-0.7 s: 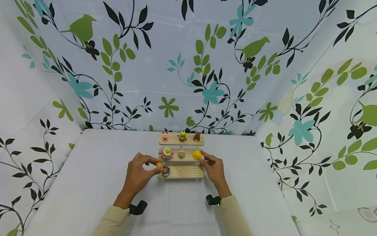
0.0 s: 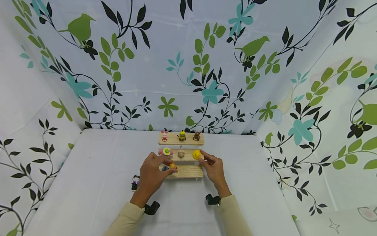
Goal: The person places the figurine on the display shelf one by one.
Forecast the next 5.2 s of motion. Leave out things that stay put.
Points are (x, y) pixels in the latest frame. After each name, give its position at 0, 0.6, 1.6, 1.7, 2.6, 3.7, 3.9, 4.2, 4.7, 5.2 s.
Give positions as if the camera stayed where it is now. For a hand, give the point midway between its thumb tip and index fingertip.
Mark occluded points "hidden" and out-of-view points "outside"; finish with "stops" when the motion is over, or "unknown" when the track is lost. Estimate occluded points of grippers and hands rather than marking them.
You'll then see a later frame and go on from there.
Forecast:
left hand: (172, 166) (178, 168) (179, 168) (179, 168) (172, 168) (146, 170) (141, 171) (135, 173) (133, 177) (134, 178)

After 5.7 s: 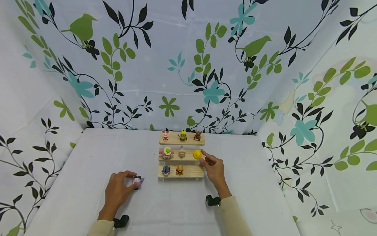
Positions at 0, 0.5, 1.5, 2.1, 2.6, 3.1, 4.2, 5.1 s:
purple and black figurine: (138, 182) (136, 180) (136, 182) (136, 183) (138, 180) (145, 176) (175, 175) (193, 172)
left hand: (135, 179) (136, 179) (136, 179) (134, 180) (135, 177) (143, 173) (173, 175) (191, 171)

